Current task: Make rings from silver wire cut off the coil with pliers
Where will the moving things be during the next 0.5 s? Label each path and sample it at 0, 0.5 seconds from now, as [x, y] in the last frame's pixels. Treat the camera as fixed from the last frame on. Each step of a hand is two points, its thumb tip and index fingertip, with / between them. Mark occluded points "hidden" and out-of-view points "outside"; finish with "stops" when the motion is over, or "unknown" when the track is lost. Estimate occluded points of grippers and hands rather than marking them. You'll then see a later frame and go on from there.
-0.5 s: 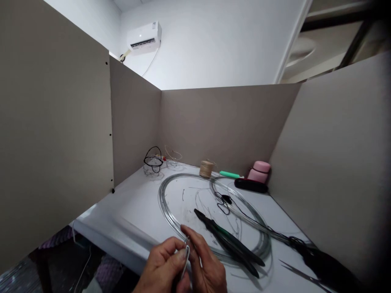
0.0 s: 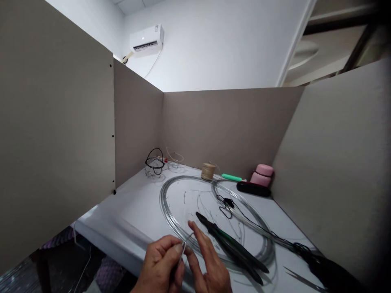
left hand: [184, 241]/[188, 253] [168, 228]/[174, 237]
right hand: [190, 251]/[191, 226] [220, 237]/[215, 220]

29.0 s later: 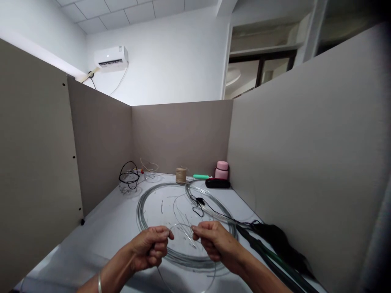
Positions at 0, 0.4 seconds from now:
left hand: [168, 234]/[169, 235] [168, 218]/[163, 235]

